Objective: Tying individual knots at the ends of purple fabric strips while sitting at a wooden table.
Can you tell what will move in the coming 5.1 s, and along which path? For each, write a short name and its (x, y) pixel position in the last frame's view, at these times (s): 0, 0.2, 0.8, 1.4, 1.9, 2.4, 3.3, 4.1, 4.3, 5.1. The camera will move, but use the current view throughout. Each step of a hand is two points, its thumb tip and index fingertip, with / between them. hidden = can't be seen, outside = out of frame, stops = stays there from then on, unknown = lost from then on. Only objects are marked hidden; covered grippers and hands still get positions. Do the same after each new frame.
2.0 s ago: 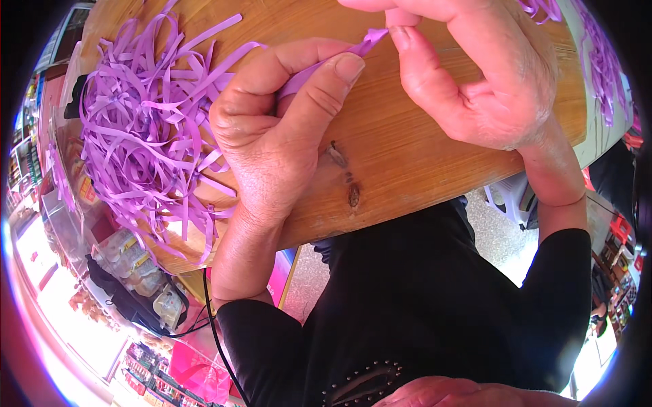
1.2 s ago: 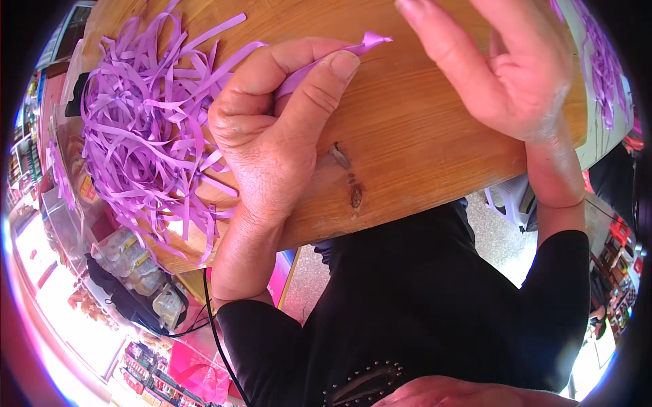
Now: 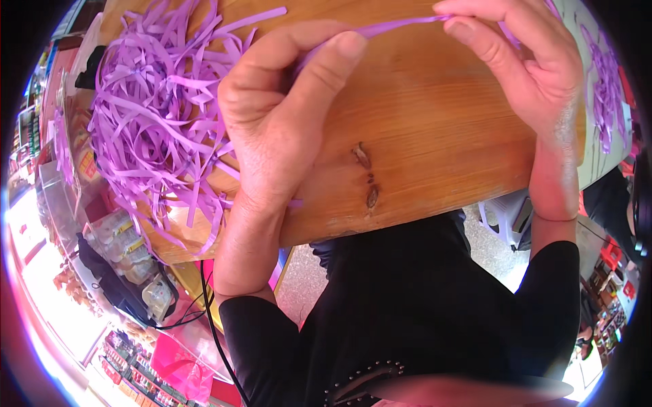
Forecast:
purple ribbon with plastic clasp ends: (369, 32) (349, 33) (384, 50) (313, 50) (371, 37) (344, 58) (354, 62) (351, 73) (364, 108) (353, 59)
left hand: (362, 46)/(358, 31) (337, 47)/(333, 35) (357, 61)/(353, 51) (297, 38)/(294, 30) (339, 50)/(333, 35) (372, 51)/(368, 32) (387, 56)/(386, 42) (389, 61)/(392, 55) (384, 63)/(382, 58) (371, 57)/(369, 42)
right hand: (459, 40)/(461, 13) (469, 37)/outside (457, 60)/(452, 17) (489, 12)/outside (458, 41)/(454, 26) (437, 76)/(407, 55) (437, 56)/(421, 22) (429, 64)/(406, 32) (439, 77)/(424, 50) (429, 62)/(432, 49)

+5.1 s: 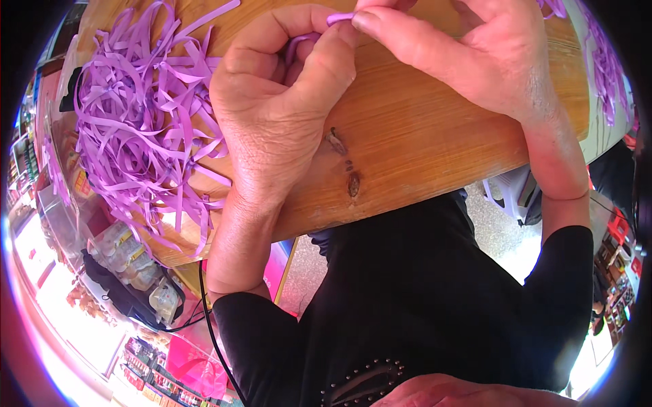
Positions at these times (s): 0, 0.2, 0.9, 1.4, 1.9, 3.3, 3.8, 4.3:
purple ribbon with plastic clasp ends: (304, 39) (309, 32) (343, 14) (327, 37) (349, 20) (331, 86) (289, 56) (295, 54)
left hand: (327, 33)/(325, 17) (339, 29)/(344, 8) (332, 23)/(349, 7) (355, 28)/outside (326, 31)/(336, 13) (333, 36)/(339, 16) (325, 41)/(323, 22) (242, 10)/outside
right hand: (393, 28)/(393, 12) (406, 19)/(400, 17) (412, 12)/outside (424, 20)/(410, 1) (404, 1)/outside (422, 24)/outside (438, 19)/(426, 3) unknown

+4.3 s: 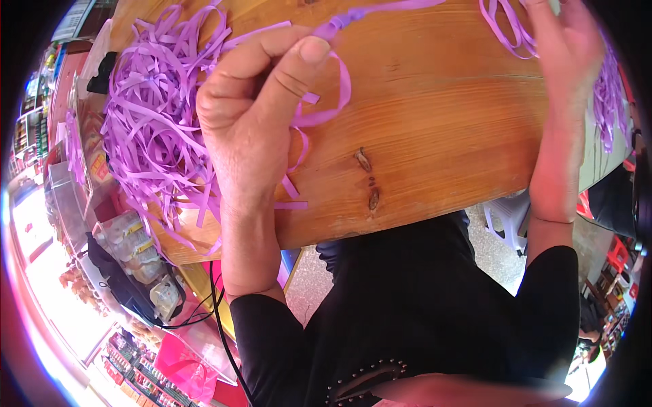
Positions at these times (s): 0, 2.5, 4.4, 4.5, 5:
purple ribbon with plastic clasp ends: (343, 81) (384, 31) (411, 143) (404, 143) (405, 145)
left hand: (308, 38)/(312, 27) (148, 177)/(151, 168) (371, 109)/(378, 104) (363, 114)/(367, 99) (354, 110)/(354, 89)

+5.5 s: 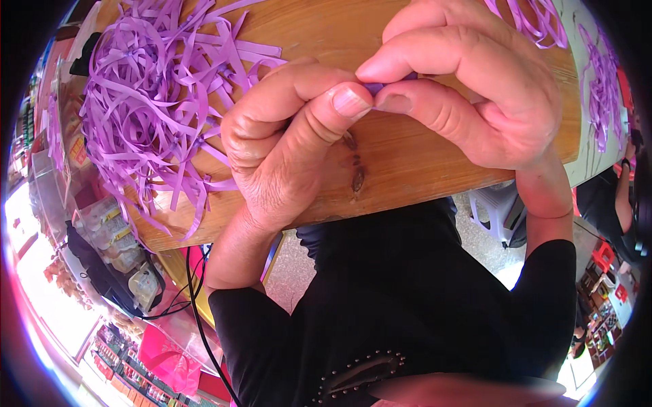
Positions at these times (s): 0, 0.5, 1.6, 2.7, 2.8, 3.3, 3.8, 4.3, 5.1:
purple ribbon with plastic clasp ends: (374, 89) (384, 111) (391, 109) (384, 111) (390, 112) (393, 108) (387, 105) stops
left hand: (350, 94)/(363, 89) (339, 65)/(351, 54) (333, 68)/(337, 44) (329, 86)/(334, 51) (331, 75)/(341, 39) (312, 51)/outside (322, 63)/(329, 45) (310, 64)/(324, 50) (346, 89)/(341, 72)
right hand: (398, 87)/(380, 40) (385, 79)/(372, 38) (409, 53)/(388, 11) (396, 77)/(376, 34) (391, 70)/(371, 32) (426, 39)/(410, 4) (394, 57)/(373, 19) (401, 64)/(383, 20) (396, 76)/(378, 49)

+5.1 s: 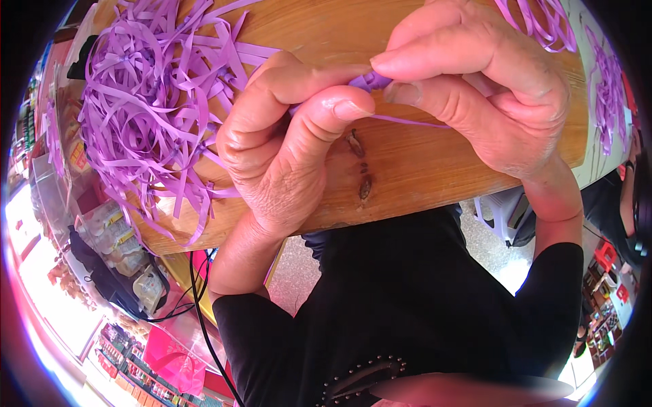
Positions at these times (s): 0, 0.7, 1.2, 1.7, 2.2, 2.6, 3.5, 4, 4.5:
purple ribbon with plastic clasp ends: (402, 121) (409, 123) (414, 125) (411, 127) (405, 126) (414, 126) (420, 133) (404, 118) (404, 128)
left hand: (363, 100)/(357, 79) (371, 102)/(362, 81) (375, 115)/(364, 83) (371, 106)/(364, 83) (370, 99)/(365, 78) (384, 117)/(368, 91) (412, 166)/(391, 115) (397, 142)/(377, 93) (397, 147)/(380, 104)
right hand: (418, 87)/(401, 57) (414, 82)/(404, 51) (426, 103)/(423, 63) (417, 95)/(404, 60) (415, 90)/(403, 60) (415, 97)/(401, 62) (433, 150)/(414, 112) (423, 137)/(404, 106) (412, 146)/(430, 138)

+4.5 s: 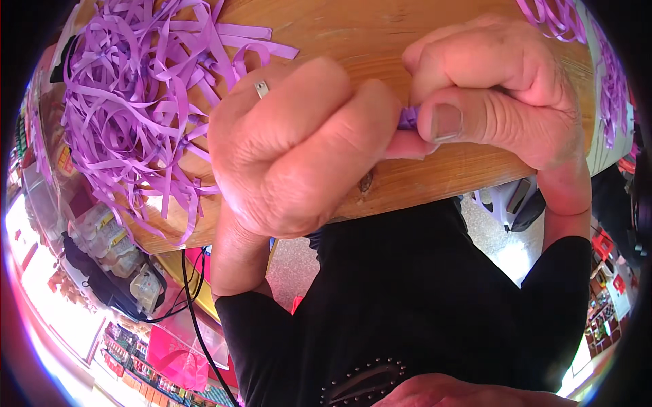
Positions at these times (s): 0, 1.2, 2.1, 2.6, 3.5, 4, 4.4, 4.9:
purple ribbon with plastic clasp ends: (409, 118) (393, 97) (404, 129) (393, 100) (401, 131) (397, 106) (389, 105) (398, 143)
left hand: (399, 139)/(378, 89) (405, 119)/(372, 75) (410, 165)/(367, 92) (408, 140)/(369, 82) (413, 160)/(368, 98) (403, 145)/(351, 80) (405, 131)/(359, 70) (409, 172)/(374, 107)
right hand: (421, 142)/(438, 129) (403, 87)/(421, 103) (416, 156)/(424, 120) (395, 153)/(411, 91) (408, 105)/(418, 150) (405, 134)/(396, 72) (399, 126)/(383, 70) (405, 159)/(417, 144)

